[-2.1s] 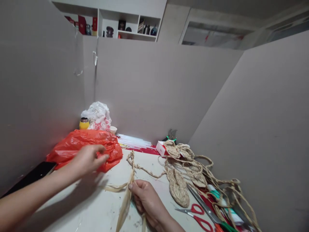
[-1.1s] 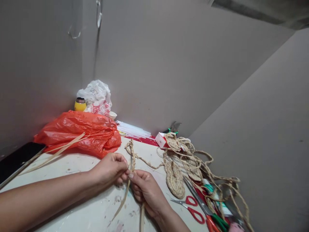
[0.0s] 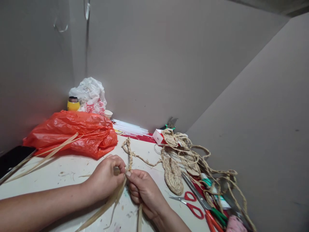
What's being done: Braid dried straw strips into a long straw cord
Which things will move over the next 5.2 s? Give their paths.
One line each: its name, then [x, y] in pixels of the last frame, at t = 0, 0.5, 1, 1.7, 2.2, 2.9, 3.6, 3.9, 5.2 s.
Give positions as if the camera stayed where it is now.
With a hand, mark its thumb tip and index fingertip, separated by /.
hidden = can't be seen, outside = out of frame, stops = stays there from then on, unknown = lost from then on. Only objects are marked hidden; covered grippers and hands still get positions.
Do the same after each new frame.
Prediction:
left hand: [122, 175]/[124, 175] [126, 170]/[126, 170] [128, 171]/[123, 178] [130, 174]/[124, 177] [130, 173]/[125, 179] [132, 174]/[125, 177] [126, 179]/[123, 183] [127, 179]/[126, 184] [130, 180]/[126, 183]
right hand: [127, 171]/[133, 182] [127, 171]/[129, 180] [128, 176]/[127, 181] [126, 178]/[130, 187] [128, 177]/[131, 188] [129, 176]/[135, 186] [136, 180]/[140, 192] [129, 190]/[127, 202] [126, 175]/[134, 188]

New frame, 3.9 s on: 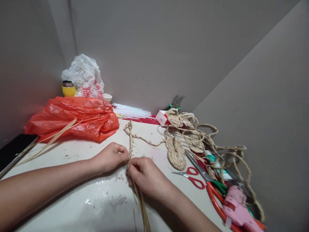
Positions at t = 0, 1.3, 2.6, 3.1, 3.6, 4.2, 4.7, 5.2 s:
braided straw cord: [130, 150] [129, 150] [127, 150] [127, 151] [127, 150] [127, 150] [127, 150] [122, 152]
left hand: [128, 159]/[128, 163] [131, 160]/[128, 163] [126, 159]/[127, 168] [127, 162]/[123, 168] [129, 163]/[120, 169] [131, 165]/[126, 169] [129, 166]/[127, 171] [117, 169]/[117, 171]
right hand: [131, 169]/[130, 179] [127, 155]/[135, 166] [125, 161]/[128, 168] [130, 164]/[136, 173] [127, 172]/[127, 184] [130, 152]/[134, 164] [126, 159]/[133, 172] [120, 164]/[122, 173]

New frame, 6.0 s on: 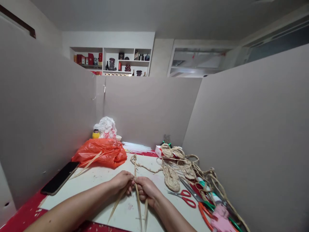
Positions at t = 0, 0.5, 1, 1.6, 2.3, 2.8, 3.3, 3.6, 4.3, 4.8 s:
left hand: [134, 176]/[133, 181] [137, 178]/[136, 181] [139, 179]/[137, 184] [139, 180]/[135, 183] [139, 179]/[138, 183] [140, 180]/[137, 183] [137, 182]/[134, 188] [134, 197]/[137, 194] [139, 177]/[138, 184] [138, 183]/[136, 189]
right hand: [134, 180]/[134, 184] [136, 177]/[137, 182] [137, 179]/[138, 186] [140, 182]/[143, 190] [132, 191]/[135, 200] [137, 176]/[139, 185] [139, 180]/[141, 188] [137, 179]/[141, 187] [137, 177]/[139, 184] [138, 183]/[139, 192]

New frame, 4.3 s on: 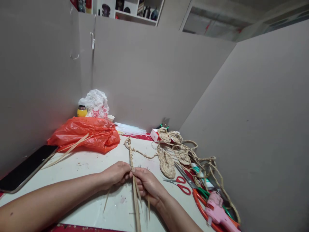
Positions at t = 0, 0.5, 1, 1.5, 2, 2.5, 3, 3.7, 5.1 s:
left hand: [133, 168]/[131, 176] [131, 174]/[128, 181] [130, 173]/[126, 178] [135, 172]/[132, 178] [131, 175]/[130, 182] [127, 190]/[130, 188] [130, 163]/[130, 166] [129, 175]/[127, 182] [135, 179]/[130, 182]
right hand: [131, 169]/[133, 177] [131, 174]/[131, 184] [128, 177]/[129, 187] [137, 163]/[137, 172] [131, 171]/[136, 181] [130, 173]/[137, 182] [131, 172]/[132, 178] [132, 176]/[131, 184] [129, 170]/[134, 179]

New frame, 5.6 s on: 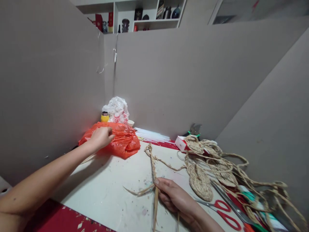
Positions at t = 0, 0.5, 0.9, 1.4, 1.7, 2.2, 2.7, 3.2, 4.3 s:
dried straw strip: [107, 136] [109, 125] [145, 174] [152, 182] [152, 180] hidden hidden hidden hidden
left hand: [114, 137]/[112, 139] [110, 127]/[111, 126] [149, 173]/[145, 175] [158, 182]/[151, 180] [157, 180]/[152, 182] [155, 181]/[151, 182] [152, 181]/[151, 184] [156, 186]/[152, 183] [155, 183]/[152, 191]
right hand: [154, 179]/[161, 188] [155, 179]/[162, 189] [156, 178]/[162, 188] [158, 177]/[157, 187] [158, 177]/[159, 186] [155, 179]/[159, 188] [151, 182]/[156, 192] [152, 180]/[152, 190] [155, 183]/[155, 189]

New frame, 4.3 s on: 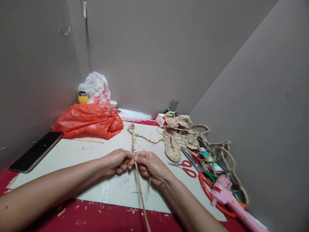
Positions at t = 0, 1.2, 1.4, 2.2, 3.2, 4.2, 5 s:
left hand: [134, 157]/[131, 164] [136, 160]/[135, 168] [135, 160]/[133, 166] [135, 161]/[130, 164] [135, 161]/[132, 166] [130, 162]/[127, 169] [131, 161]/[131, 169]
right hand: [133, 157]/[133, 162] [133, 162]/[131, 156] [134, 162]/[132, 160] [133, 169]/[132, 177] [132, 157]/[138, 168] [131, 159]/[132, 165] [130, 161]/[131, 170]

